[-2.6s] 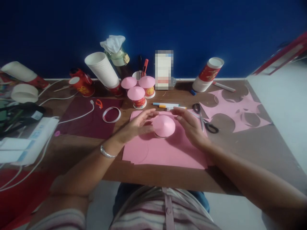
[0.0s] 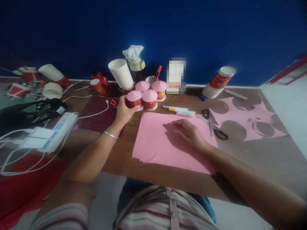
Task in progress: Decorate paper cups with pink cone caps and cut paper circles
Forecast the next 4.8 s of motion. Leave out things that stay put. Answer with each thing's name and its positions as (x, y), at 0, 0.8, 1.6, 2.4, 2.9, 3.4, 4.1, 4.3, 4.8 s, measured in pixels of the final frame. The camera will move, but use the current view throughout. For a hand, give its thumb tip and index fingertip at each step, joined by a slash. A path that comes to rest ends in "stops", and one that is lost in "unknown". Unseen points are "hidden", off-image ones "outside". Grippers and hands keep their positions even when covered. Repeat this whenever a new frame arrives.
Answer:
thin tape roll ring: (125, 113) (125, 113) (125, 113) (124, 114) (160, 129) (169, 141) (167, 150) stops
left hand: (138, 107)/(129, 97) (140, 107)/(130, 96) (147, 126)/(148, 124) (127, 121)/(126, 122) (157, 138)/(156, 138) (162, 149)/(163, 151) (159, 134)/(162, 129) stops
right hand: (176, 130)/(173, 125) (176, 131)/(172, 126) (173, 132)/(169, 128) (177, 135)/(172, 132) (178, 137)/(174, 135) (182, 135)/(178, 133) (172, 163)/(163, 140) (172, 165)/(162, 142) (174, 163)/(163, 142)

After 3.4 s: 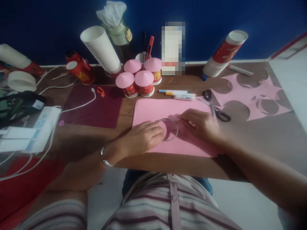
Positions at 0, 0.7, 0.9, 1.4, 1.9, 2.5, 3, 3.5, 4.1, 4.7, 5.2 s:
thin tape roll ring: (167, 129) (166, 138) (166, 140) (166, 139) (166, 139) (169, 137) (167, 141) stops
left hand: (160, 138)/(162, 140) (156, 122)/(160, 116) (156, 122)/(160, 116) (156, 121)/(159, 116) (156, 121)/(159, 116) (156, 121)/(159, 116) (155, 121)/(159, 116) (155, 122)/(159, 116) (175, 165)/(175, 133) (180, 174)/(177, 140) (178, 169)/(178, 139)
right hand: (181, 121)/(177, 120) (172, 151)/(161, 128) (172, 153)/(160, 130) (174, 151)/(161, 131) (175, 154)/(161, 129) (175, 149)/(164, 124) (173, 155)/(160, 128) (174, 155)/(161, 128) (185, 127)/(178, 118) (184, 124)/(179, 115) (188, 122)/(182, 118)

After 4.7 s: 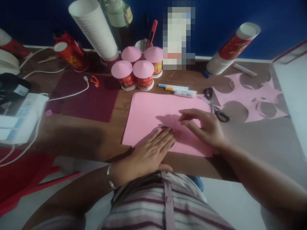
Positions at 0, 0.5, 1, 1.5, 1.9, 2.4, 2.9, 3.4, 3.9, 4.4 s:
white marker with teal end: (177, 88) (177, 88) (177, 88) (175, 86) (184, 82) (182, 92) (204, 79) (194, 86) (189, 92) (177, 105)
small blue marker cap: (162, 86) (162, 86) (162, 86) (162, 86) (166, 84) (163, 96) (168, 93) stops
left hand: (173, 172)/(173, 138) (172, 167)/(175, 137) (163, 128)/(168, 123) (158, 98)/(160, 99) (158, 96)/(156, 88) (164, 98)/(163, 98) (165, 93)/(163, 94) (172, 168)/(181, 152) (176, 177)/(178, 145) (178, 178)/(178, 144)
right hand: (183, 122)/(178, 113) (187, 120)/(181, 116) (191, 85)/(189, 87) (184, 85)/(184, 86) (193, 84)/(193, 82) (191, 84)/(190, 91) (207, 78)/(206, 79) (198, 84)/(199, 85) (191, 92)/(195, 90) (178, 102)/(182, 103)

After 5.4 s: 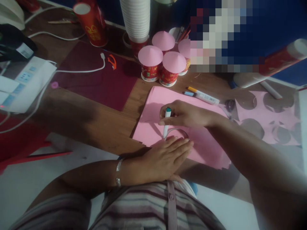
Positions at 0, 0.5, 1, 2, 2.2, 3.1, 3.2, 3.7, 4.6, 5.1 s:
white marker with teal end: (166, 123) (168, 120) (187, 117) (215, 149) (213, 156) (203, 177) (203, 177) (251, 172) (216, 129) (215, 131)
left hand: (184, 184)/(190, 149) (184, 185)/(190, 149) (183, 183)/(190, 150) (181, 180)/(191, 149) (181, 180)/(193, 150) (180, 183)/(195, 149) (180, 183)/(195, 148) (180, 180)/(198, 149) (180, 174)/(199, 148) (180, 173)/(199, 148)
right hand: (158, 124)/(166, 125) (160, 120)/(168, 121) (182, 117)/(185, 117) (213, 149)/(209, 150) (209, 158)/(208, 158) (198, 177)/(199, 177) (198, 178)/(199, 178) (244, 174)/(247, 172) (218, 127)/(211, 127) (217, 131)/(208, 129)

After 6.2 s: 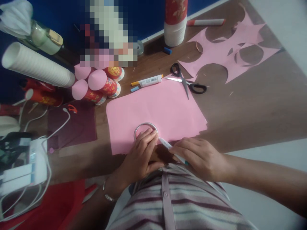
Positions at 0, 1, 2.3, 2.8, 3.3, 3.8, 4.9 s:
white marker with teal end: (174, 151) (195, 140) (193, 137) (191, 113) (190, 114) (189, 115) (187, 118)
left hand: (164, 165)/(161, 135) (162, 163)/(160, 135) (141, 153)/(139, 136) (144, 146)/(150, 121) (145, 146)/(152, 124) stops
right hand: (181, 155)/(170, 152) (195, 143)/(188, 140) (195, 140)/(189, 137) (198, 111)/(194, 109) (195, 113)/(191, 112) (193, 114)/(190, 112) (191, 116)/(188, 114)

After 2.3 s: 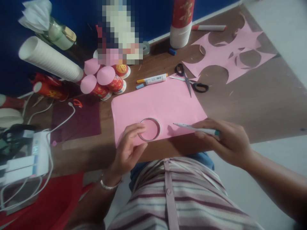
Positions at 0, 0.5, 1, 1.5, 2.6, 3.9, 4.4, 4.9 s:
white marker with teal end: (197, 129) (195, 107) (193, 109) (193, 110) (191, 113) (160, 163) (158, 166) (142, 159)
left hand: (145, 144)/(145, 128) (148, 140)/(155, 116) (149, 139)/(156, 118) (149, 140)/(156, 119) (148, 141)/(157, 119) (149, 141)/(159, 123) (147, 138)/(158, 122) (144, 130)/(157, 123)
right hand: (198, 132)/(192, 129) (201, 105)/(197, 104) (198, 108)/(195, 107) (196, 109)/(194, 107) (194, 110)/(192, 109) (166, 171)/(159, 167) (165, 172)/(156, 169) (148, 167)/(140, 165)

